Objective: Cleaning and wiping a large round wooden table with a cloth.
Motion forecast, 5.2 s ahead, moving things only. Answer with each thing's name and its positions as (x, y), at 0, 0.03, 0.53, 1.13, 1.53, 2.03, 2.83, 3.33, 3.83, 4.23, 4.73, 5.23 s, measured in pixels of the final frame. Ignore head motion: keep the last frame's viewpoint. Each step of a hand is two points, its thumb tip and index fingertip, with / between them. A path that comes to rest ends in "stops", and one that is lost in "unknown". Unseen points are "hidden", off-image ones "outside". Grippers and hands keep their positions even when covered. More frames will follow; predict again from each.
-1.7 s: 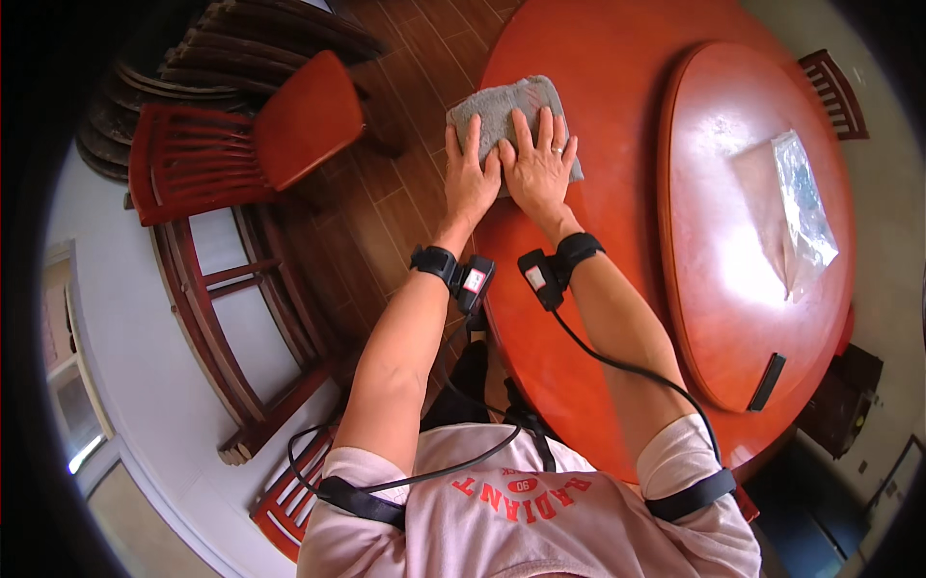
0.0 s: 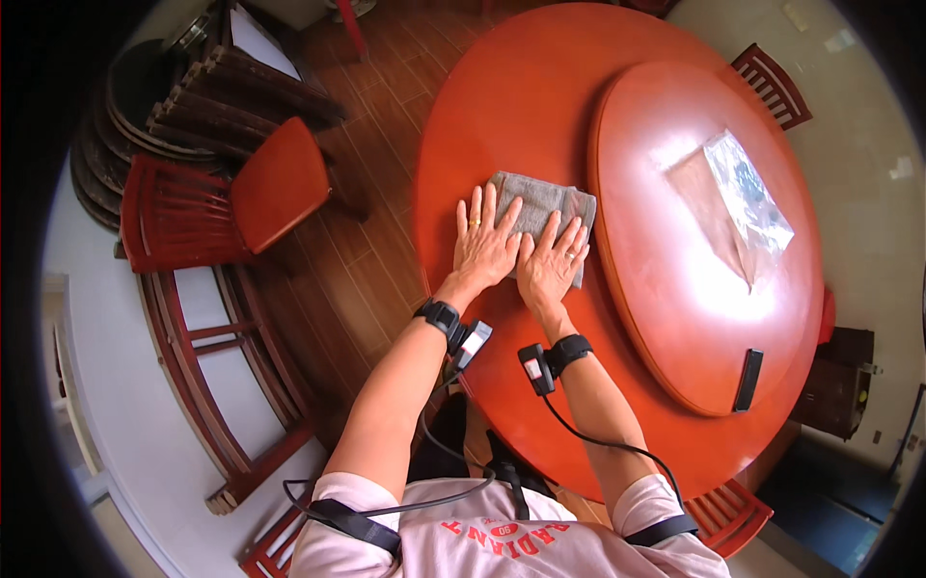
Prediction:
folded gray cloth: (540, 227) (541, 224) (559, 210) (513, 253) (529, 228) (521, 216) (580, 187) (579, 186) (576, 333) (568, 348) (587, 280) (645, 265)
left hand: (516, 236)/(515, 198) (518, 231)/(517, 194) (543, 213)/(539, 176) (490, 280)/(467, 232) (498, 230)/(478, 187) (500, 197)/(482, 162) (571, 165)/(563, 129) (553, 176)/(558, 138) (547, 346)/(577, 308) (542, 354)/(578, 342) (567, 274)/(599, 256) (634, 262)/(662, 246)
right hand: (524, 238)/(557, 214) (526, 233)/(560, 209) (550, 213)/(580, 191) (500, 282)/(535, 245) (506, 249)/(548, 219) unknown

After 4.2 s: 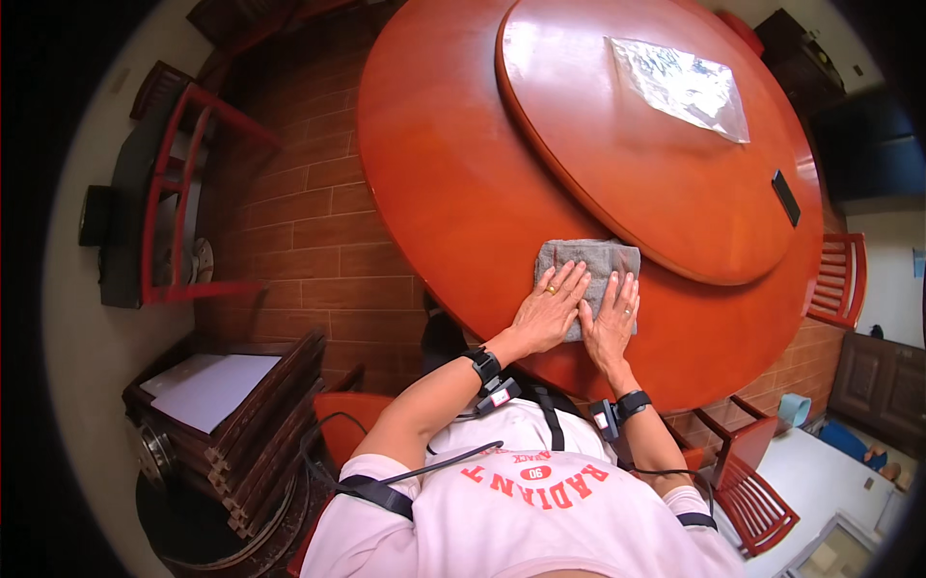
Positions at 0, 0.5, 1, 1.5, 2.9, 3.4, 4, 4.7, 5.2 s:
folded gray cloth: (586, 288) (543, 231) (565, 172) (540, 244) (537, 225) (554, 200) (563, 185) (595, 171) (682, 285)
left hand: (576, 312)/(587, 276) (526, 245)/(530, 207) (556, 181)/(559, 146) (530, 269)/(534, 233) (539, 217)/(501, 179) (555, 188)/(517, 147) (565, 174)/(535, 129) (575, 170)/(546, 142) (648, 284)/(668, 256)
right hand: (582, 302)/(616, 274) (536, 242)/(571, 213) (557, 179)/(590, 149) (535, 266)/(562, 231) (532, 242)/(553, 208) (546, 213)/(570, 180) (550, 199)/(581, 166) (576, 191)/(615, 161) (661, 317)/(704, 302)

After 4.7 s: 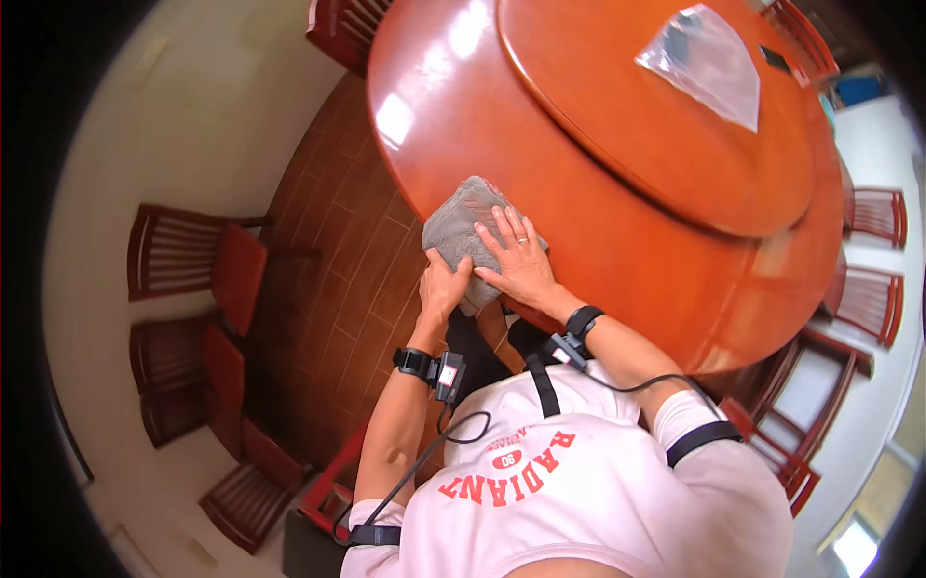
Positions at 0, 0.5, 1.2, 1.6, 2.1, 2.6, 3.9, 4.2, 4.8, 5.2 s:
folded gray cloth: (480, 240) (611, 253) (593, 197) (494, 156) (480, 241) (471, 253) (434, 208) (436, 194) (509, 191) (559, 223)
left hand: (467, 254)/(433, 248) (584, 284)/(581, 247) (574, 242)/(581, 198) (508, 196)/(482, 164) (477, 291)/(474, 260) (488, 270)/(444, 258) (449, 209)/(408, 189) (448, 205)/(404, 188) (505, 215)/(483, 182) (485, 205)/(482, 193)
right hand: (482, 268)/(484, 224) (619, 284)/(640, 244) (578, 207)/(607, 168) (482, 173)/(492, 127) (499, 285)/(496, 235) (478, 279)/(460, 251) (435, 232)/(427, 194) (444, 222)/(427, 192) (513, 228)/(505, 192) (559, 251)/(567, 210)

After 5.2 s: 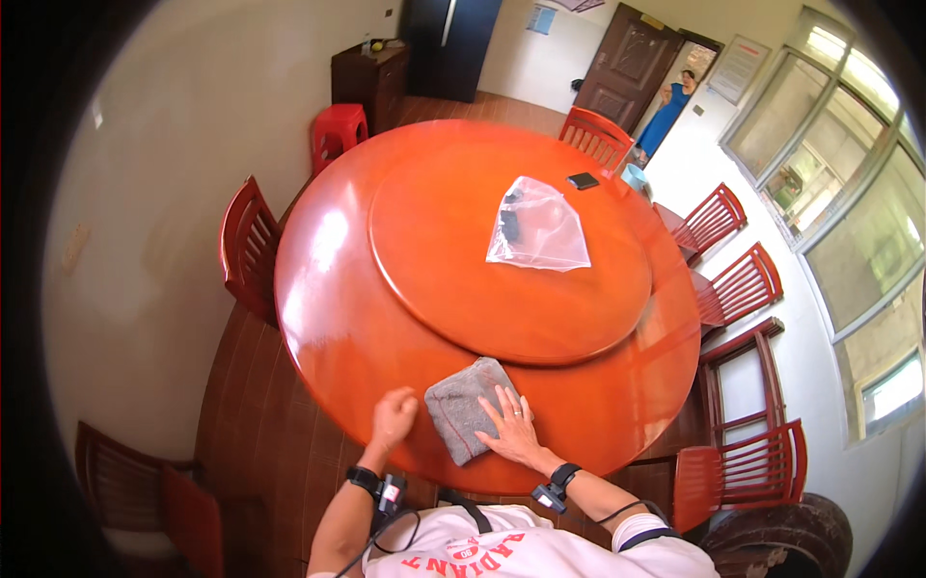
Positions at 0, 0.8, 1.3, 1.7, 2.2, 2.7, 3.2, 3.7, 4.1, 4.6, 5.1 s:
folded gray cloth: (475, 410) (468, 375) (393, 317) (321, 297) (294, 408) (315, 482) (257, 352) (237, 279) (243, 288) (337, 393) (403, 305)
left hand: (411, 401)/(409, 390) (348, 393)/(347, 394) (356, 385)/(354, 389) (317, 409)/(314, 409) (311, 473)/(308, 471) (340, 511)/(340, 500) (284, 422)/(285, 428) (252, 382)/(256, 391) (257, 374)/(260, 385) (202, 343)/(212, 346) (233, 192)/(222, 203)
right hand: (478, 434)/(481, 399) (446, 397)/(462, 355) (370, 335)/(390, 297) (301, 306)/(320, 277) (288, 424)/(288, 397) (312, 500)/(305, 472) (246, 366)/(252, 336) (223, 285)/(238, 263) (234, 304)/(241, 277) (327, 418)/(337, 383) (385, 328)/(403, 288)

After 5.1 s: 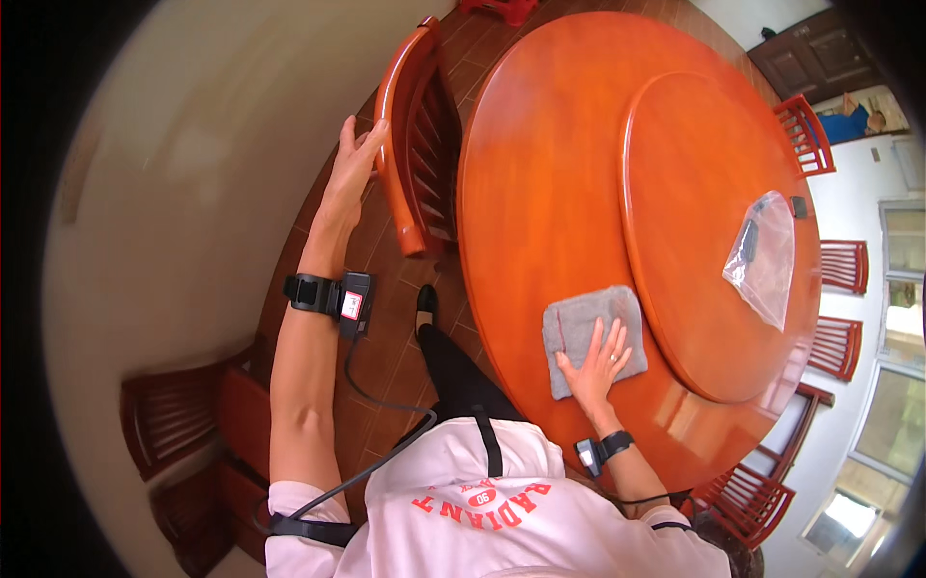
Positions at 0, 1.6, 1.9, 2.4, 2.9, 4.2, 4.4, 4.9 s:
folded gray cloth: (595, 341) (778, 392) (846, 358) (856, 383) (866, 413) (886, 384) (891, 376) (891, 409)
left hand: (385, 118)/(352, 121) (810, 392)/(798, 375) (877, 392)/(870, 369) (886, 411)/(882, 404) (859, 515)/(858, 511) (887, 457)/(880, 440) (894, 413)/(884, 402) (886, 337)/(873, 335)
right hand: (560, 356)/(603, 321) (760, 403)/(783, 380) (833, 366)/(853, 342) unknown

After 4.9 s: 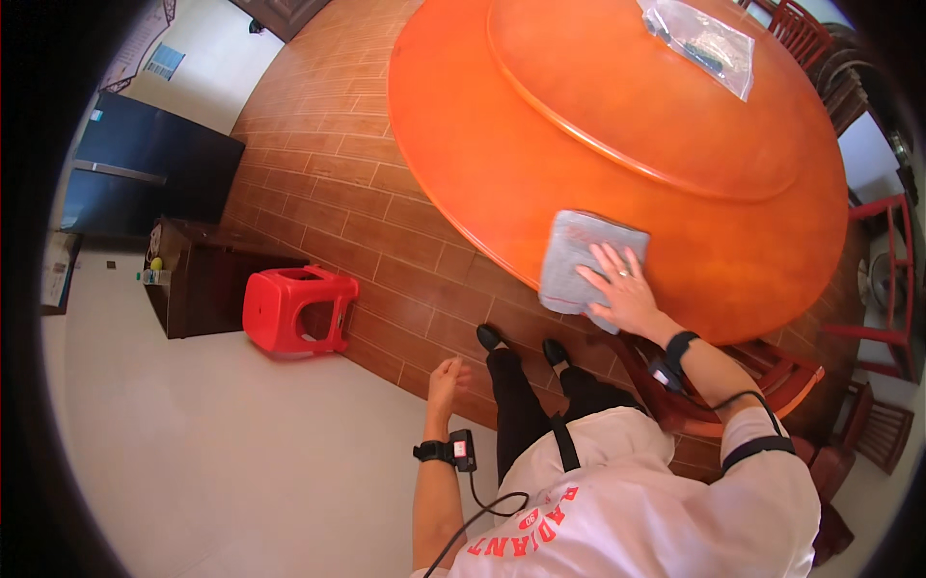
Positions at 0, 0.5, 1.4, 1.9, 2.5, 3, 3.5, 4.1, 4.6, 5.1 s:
folded gray cloth: (593, 269) (713, 263) (529, 176) (568, 207) (619, 176) (469, 98) (380, 76) (376, 171) (435, 226) (399, 183)
left hand: (458, 357)/(464, 359) (411, 435)/(417, 438) (499, 196)/(504, 159) (542, 261)/(538, 193) (577, 233)/(581, 161) (417, 121)/(413, 82) (333, 199)/(350, 206) (375, 233)/(401, 232) (419, 267)/(432, 264) (367, 220)/(384, 226)
right hand: (594, 306)/(581, 267) (690, 250)/(715, 240) (542, 225)/(511, 192) (592, 254)/(577, 191) (641, 240)/(619, 164) (458, 140)/(468, 82) (359, 108)/(376, 67) (390, 235)/(363, 187) (435, 265)/(414, 222) (374, 209)/(367, 172)

